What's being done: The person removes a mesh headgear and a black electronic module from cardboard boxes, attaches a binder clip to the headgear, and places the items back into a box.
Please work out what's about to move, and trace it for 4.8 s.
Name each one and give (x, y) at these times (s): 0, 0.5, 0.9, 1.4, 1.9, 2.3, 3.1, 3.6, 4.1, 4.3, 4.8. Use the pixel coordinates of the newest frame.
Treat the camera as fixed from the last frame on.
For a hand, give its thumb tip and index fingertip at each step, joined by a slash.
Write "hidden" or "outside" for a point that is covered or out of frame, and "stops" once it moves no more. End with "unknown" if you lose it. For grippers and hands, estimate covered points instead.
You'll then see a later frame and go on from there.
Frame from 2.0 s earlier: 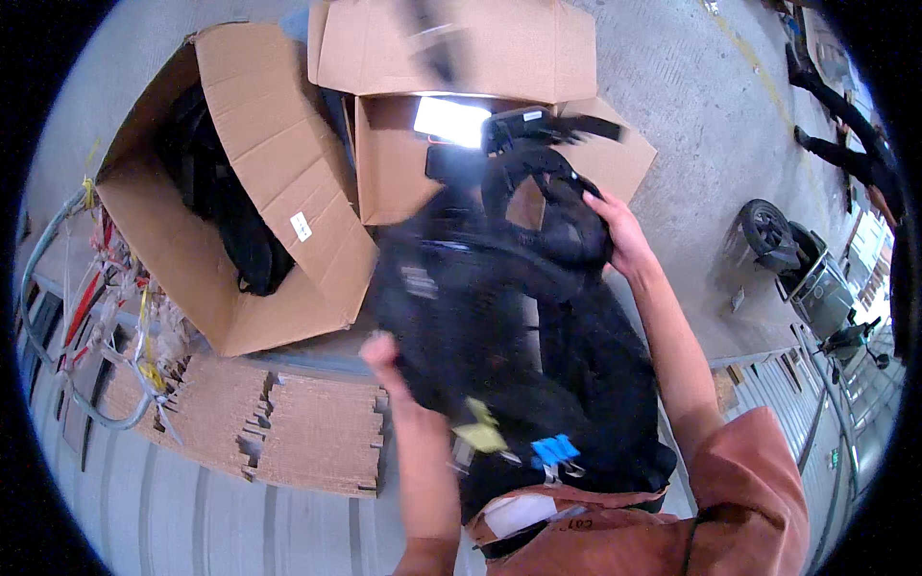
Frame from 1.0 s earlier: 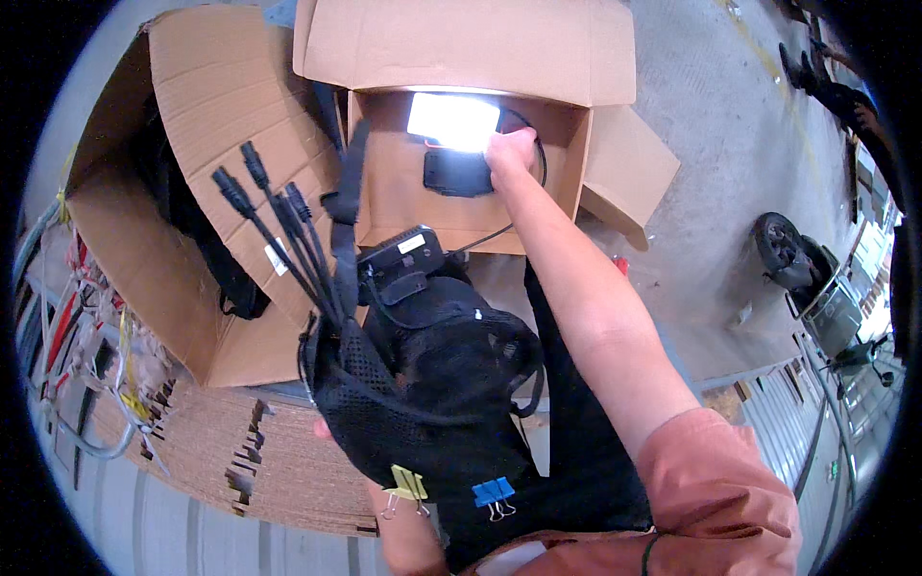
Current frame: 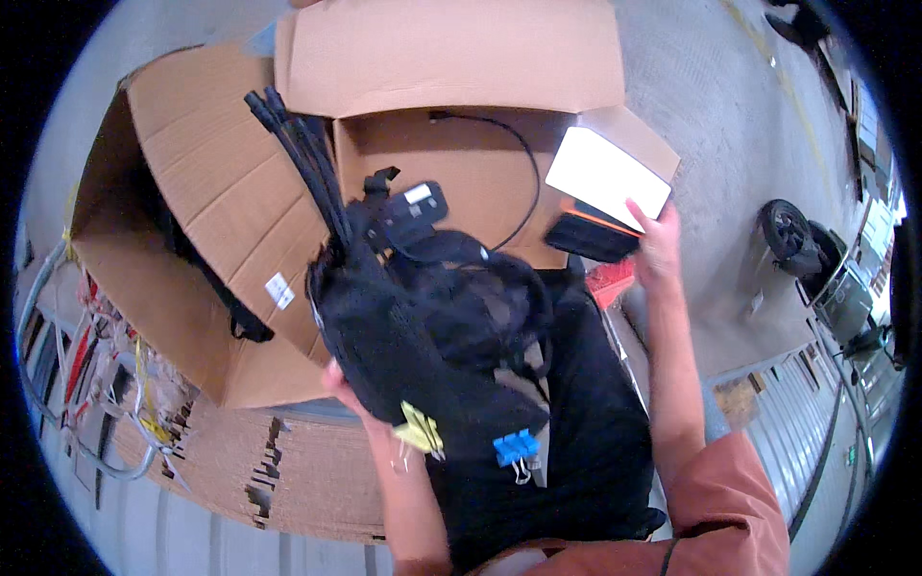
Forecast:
black mesh bag with cables and binder clips: (428, 343) (477, 192) (478, 189) (467, 195) (459, 187) hidden hidden hidden hidden hidden hidden
phone with attached black power bank: (604, 196) (618, 184) stops
shallow lidded cardboard box with barcode: (454, 180) (454, 180) (454, 180) (459, 178) (457, 167) (448, 206) (475, 235) (484, 234) (454, 235) (447, 235) (597, 222)
left hand: (327, 360)/(354, 322) (392, 227)/(404, 202) (411, 222)/(390, 226) (426, 195)/(391, 214) (289, 139)/(245, 136) (340, 221)/(340, 201) (306, 148)/(314, 180) (325, 139)/(355, 170) (359, 161)/(357, 177) (346, 157)/(361, 172) (552, 49)/(540, 73)
right hand: (617, 195)/(624, 179) (628, 183)/(628, 182) (625, 181)/(640, 191) (604, 73)/(601, 67) (622, 149)/(630, 140) (586, 200)/(597, 172) (608, 196)/(610, 173) (614, 186)/(592, 182) (571, 191)/(568, 170) (569, 189)/(558, 169) (712, 192)/(681, 185)

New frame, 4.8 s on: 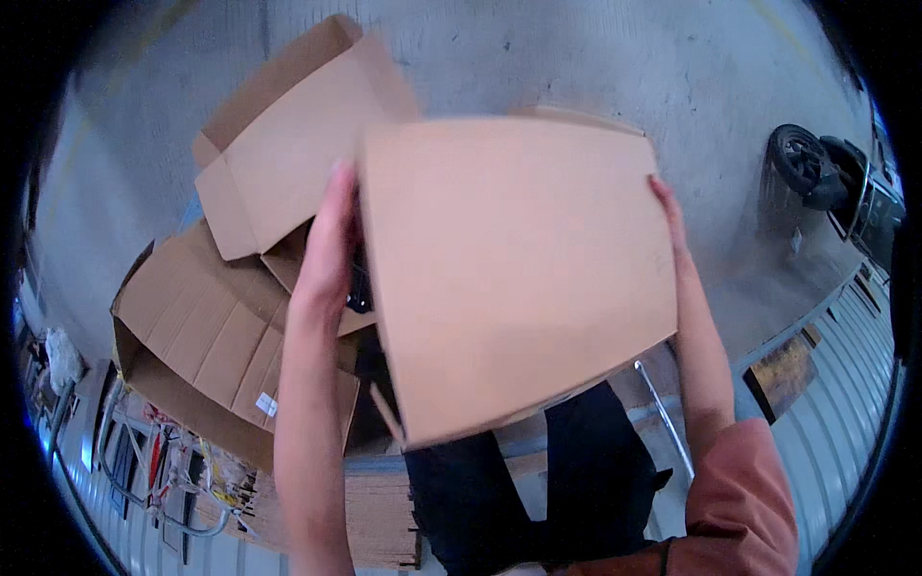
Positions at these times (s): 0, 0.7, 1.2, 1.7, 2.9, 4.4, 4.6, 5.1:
shallow lidded cardboard box with barcode: (519, 266) (523, 81) (542, 41) stops
left hand: (330, 172)/(370, 168) outside (472, 14)/(469, 29) (432, 487)/(434, 488) (494, 457)/(499, 460) (295, 457)/(271, 454) (295, 457)/(272, 453) (284, 457)/(262, 452)
right hand: (649, 178)/(616, 179) (627, 37)/(606, 42) (649, 45)/(639, 57) (613, 373)/(607, 375) (580, 291)/(592, 281) (212, 247)/(200, 253) (213, 252)/(206, 243) (235, 254)/(232, 230)

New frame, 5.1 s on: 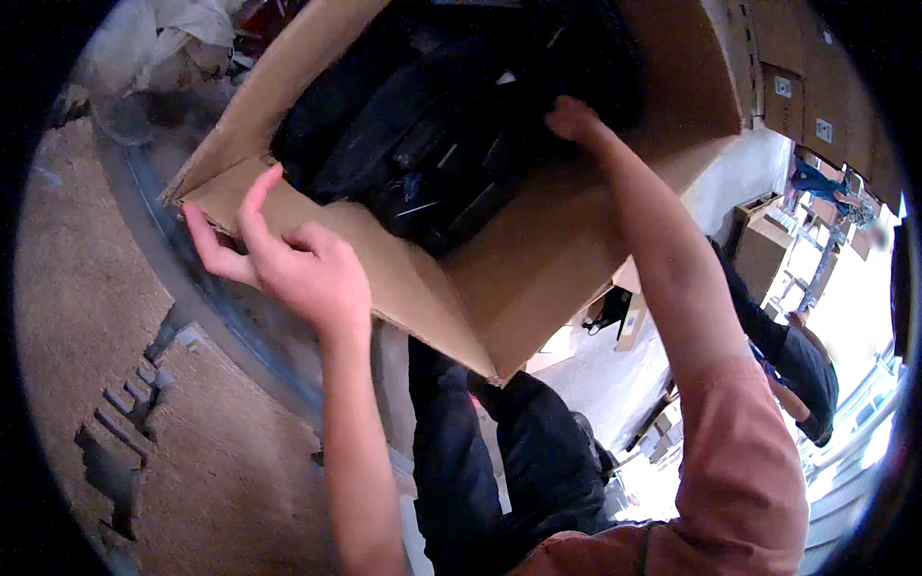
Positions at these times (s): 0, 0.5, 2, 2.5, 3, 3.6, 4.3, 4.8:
empty black mesh bag with strap: hidden (714, 244) (687, 464) (707, 512) (680, 560) outside (722, 548) (758, 534)
left hand: (283, 244)/(279, 177) (291, 249)/(269, 199) (702, 441)/(708, 437) (743, 511)/(740, 487) outside/(747, 550) outside (707, 563)/(731, 540) (771, 537)/(756, 545)
right hand: (552, 121)/(562, 113) (816, 216)/(795, 178) (728, 478)/(733, 431) (697, 525)/(692, 504) (667, 532)/(672, 519) (721, 538)/(720, 531) (731, 544)/(722, 546) (728, 555)/(749, 527)

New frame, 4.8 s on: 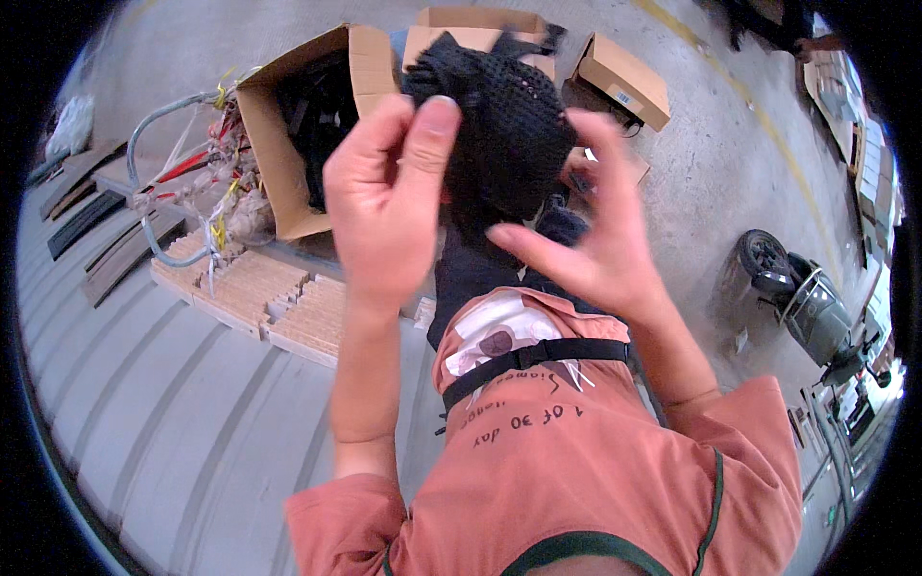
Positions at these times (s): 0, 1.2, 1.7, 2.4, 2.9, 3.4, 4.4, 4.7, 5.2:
empty black mesh bag with strap: (497, 130) (443, 164) (449, 197) (543, 123) (542, 175) (554, 145) (550, 248) (590, 268) (590, 272)
left hand: (448, 111)/(447, 154) (476, 224)/(456, 185) (446, 242)/(430, 194) (503, 213)/(490, 201) (492, 248)/(488, 242) (541, 202)/(531, 189) (493, 288)/(476, 281) (558, 229)/(536, 194) (563, 226)/(582, 226)
right hand: (516, 215)/(553, 136) (498, 191)/(498, 136) (487, 189)/(507, 167) (537, 194)/(554, 193) (614, 111)/(629, 115) (605, 149)/(612, 142) (567, 213)/(580, 187) (570, 208)/(578, 170) (626, 238)/(602, 219)

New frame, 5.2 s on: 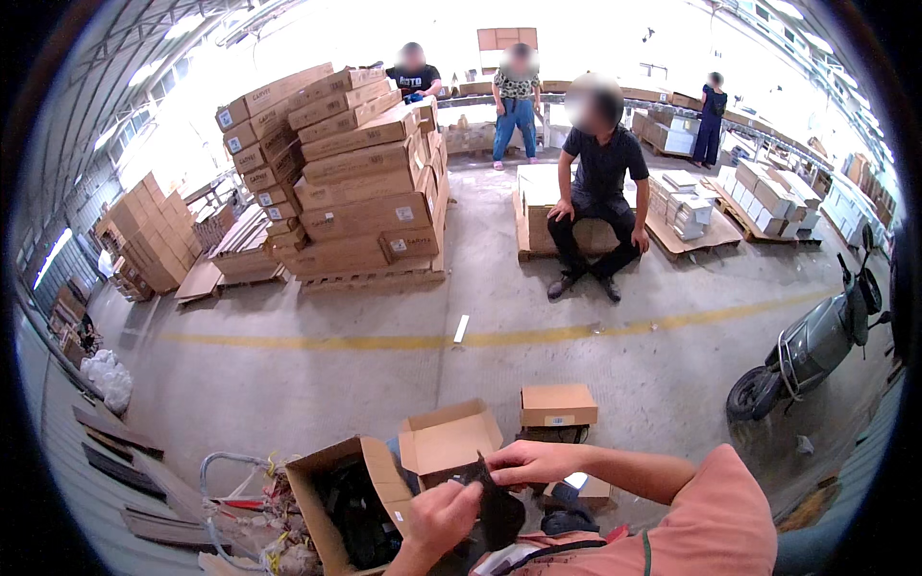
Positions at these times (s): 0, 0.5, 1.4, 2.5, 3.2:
empty black mesh bag with strap: (494, 507) (484, 517) (479, 483) (467, 531) (494, 517)
left hand: (476, 496)/(476, 490) (461, 517)/(466, 505) (491, 492)/(485, 456) (447, 513)/(469, 481) (510, 528)/(503, 512)
right hand: (490, 483)/(491, 486) (485, 476)/(491, 478) (493, 464)/(474, 448) (503, 496)/(482, 483) (502, 486)/(478, 465)

